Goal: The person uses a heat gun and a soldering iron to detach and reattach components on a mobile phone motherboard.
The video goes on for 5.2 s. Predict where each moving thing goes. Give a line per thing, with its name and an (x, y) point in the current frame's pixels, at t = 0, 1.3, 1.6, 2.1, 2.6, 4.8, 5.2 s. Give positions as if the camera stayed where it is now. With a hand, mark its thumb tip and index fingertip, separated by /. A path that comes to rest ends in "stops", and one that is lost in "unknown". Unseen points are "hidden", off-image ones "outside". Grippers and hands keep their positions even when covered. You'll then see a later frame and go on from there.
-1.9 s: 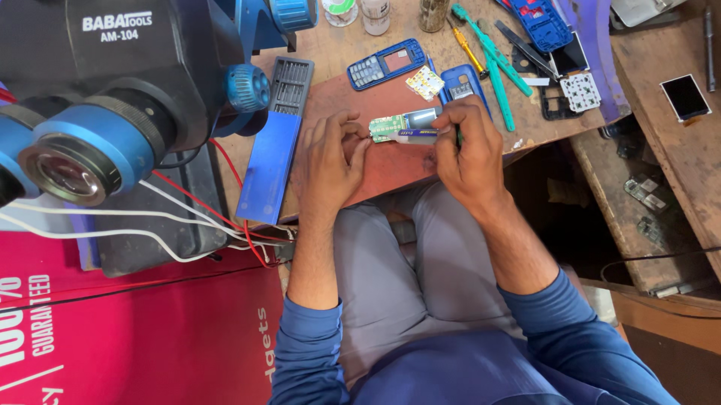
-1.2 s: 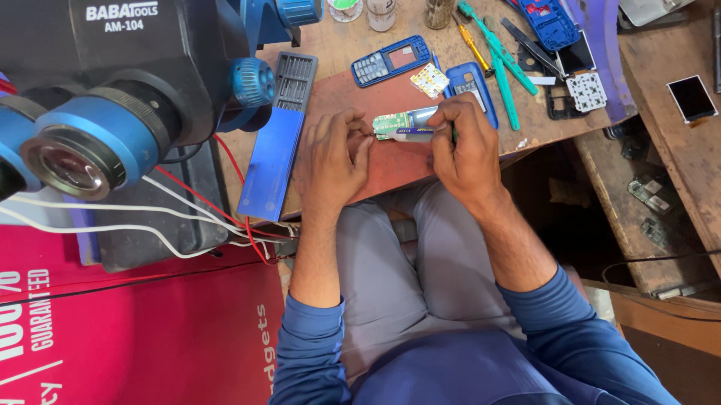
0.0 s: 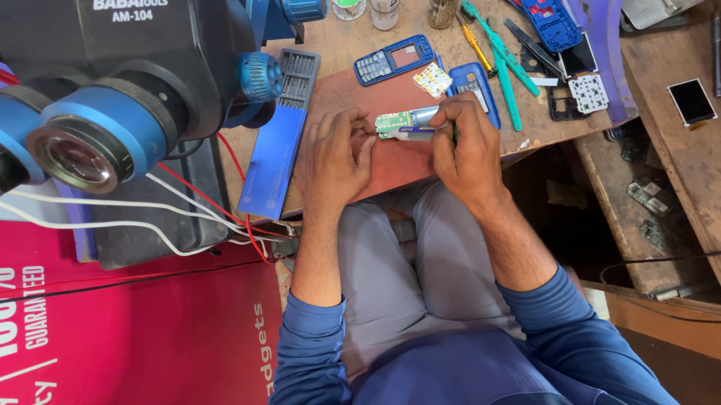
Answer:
flux syringe with green plunger: (426, 129) (424, 131) (422, 131) (422, 131) (422, 132) (519, 48) (519, 48)
left hand: (371, 137)/(362, 111) (373, 140)/(369, 134) (372, 142)/(368, 133) (373, 142)/(369, 132) (372, 143)/(368, 132) (374, 144)/(372, 138) (373, 145)/(370, 139)
right hand: (448, 122)/(442, 116) (444, 124)/(437, 117) (443, 124)/(436, 117) (443, 124)/(437, 117) (440, 123)/(435, 118) outside (577, 159)/(559, 149)

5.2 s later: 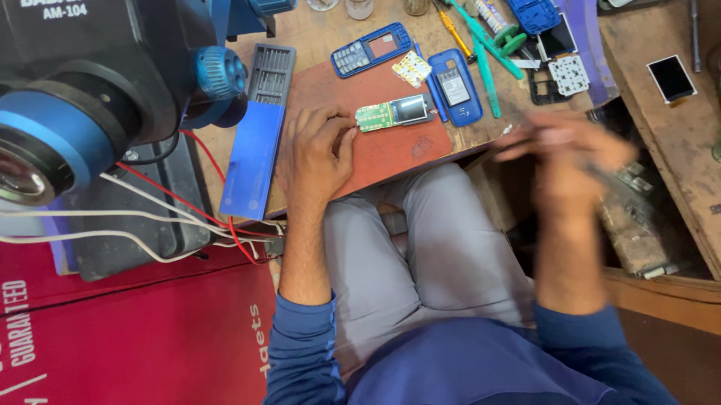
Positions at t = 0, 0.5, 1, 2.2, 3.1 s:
gray soldering iron: (603, 178) (431, 158) (428, 162) (427, 170) (424, 172)
right hand: (558, 138)/(541, 128) (405, 146)/(401, 136) (399, 150)/(396, 135) (396, 154)/(394, 139) (398, 157)/(395, 141)

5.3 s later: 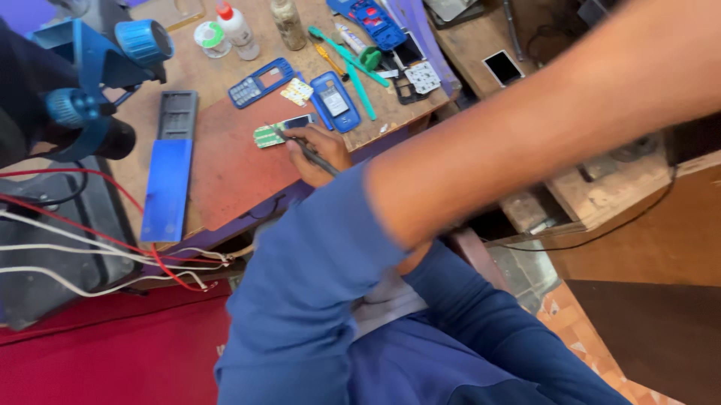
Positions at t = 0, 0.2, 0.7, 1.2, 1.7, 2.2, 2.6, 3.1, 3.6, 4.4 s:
gray soldering iron: (314, 158) (317, 158) (354, 160) (513, 130) (529, 139) (531, 142) (354, 179) (336, 175) (334, 175) (330, 176)
right hand: (273, 129)/(270, 114) (283, 140)/(279, 126) (315, 146)/(315, 141) (498, 101)/(501, 96) (512, 112)/(514, 110) (513, 114)/(514, 109) (324, 165)/(325, 155) (304, 159)/(299, 150) stops

